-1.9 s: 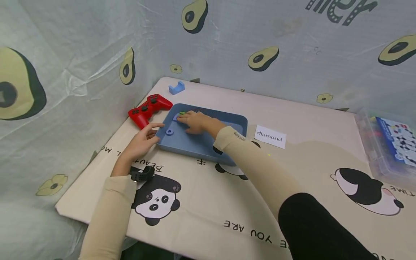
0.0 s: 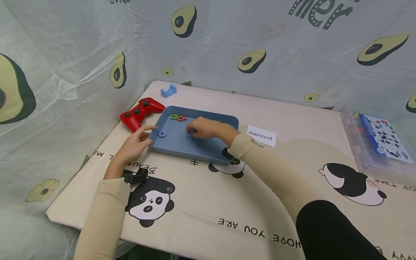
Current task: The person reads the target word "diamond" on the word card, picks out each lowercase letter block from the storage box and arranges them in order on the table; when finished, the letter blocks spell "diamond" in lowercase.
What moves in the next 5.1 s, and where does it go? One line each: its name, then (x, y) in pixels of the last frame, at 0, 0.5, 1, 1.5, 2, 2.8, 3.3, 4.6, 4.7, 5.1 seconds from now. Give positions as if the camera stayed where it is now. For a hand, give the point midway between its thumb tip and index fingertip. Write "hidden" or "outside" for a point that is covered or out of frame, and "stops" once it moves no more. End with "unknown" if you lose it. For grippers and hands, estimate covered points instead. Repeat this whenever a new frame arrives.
blue-purple letter m block: (192, 132) (222, 134) (261, 148) (265, 155) stops
right hand: (188, 134) (215, 140) (253, 153) (257, 159) (262, 158) (259, 147) (232, 131) (163, 138) (162, 138) (167, 139)

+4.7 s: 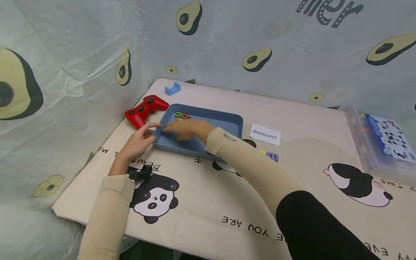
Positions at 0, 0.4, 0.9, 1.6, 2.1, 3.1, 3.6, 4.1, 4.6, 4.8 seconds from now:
blue-purple letter o block: hidden (174, 135) (192, 134) (260, 147) (286, 157) (284, 160) stops
green letter n block: (178, 115) (178, 115) (178, 115) (178, 115) (178, 115) (178, 115) (178, 115) (182, 124) (186, 134) (192, 134)
right hand: (166, 136) (172, 137) (190, 138) (255, 151) (282, 160) (216, 120) (184, 117) (173, 122) (182, 138) (188, 140)

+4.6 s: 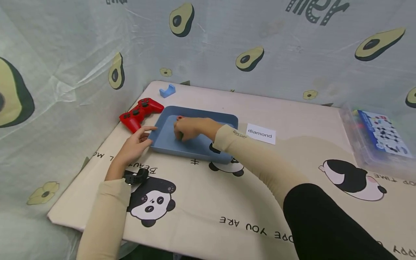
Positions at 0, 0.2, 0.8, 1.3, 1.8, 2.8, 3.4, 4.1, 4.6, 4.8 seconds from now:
green letter n block: (181, 136) (187, 135) (188, 137) (217, 131) (278, 146) (287, 157) stops
red letter d block: (179, 118) (179, 118) (179, 118) (179, 118) (179, 118) (179, 118) (179, 118) (179, 118) (186, 123) (189, 126)
right hand: (177, 140) (183, 141) (184, 140) (213, 135) (274, 150) (282, 158) (231, 129) (178, 122) (181, 126) (185, 128)

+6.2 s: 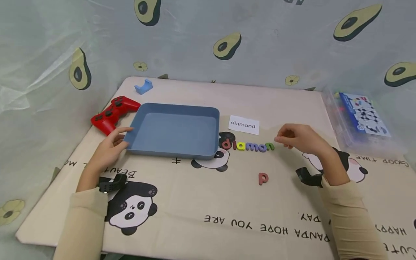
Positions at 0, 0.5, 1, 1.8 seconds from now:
red letter d block: (263, 178) (261, 180) (281, 145) (278, 146)
right hand: (273, 141) (258, 181) (276, 150) (274, 145)

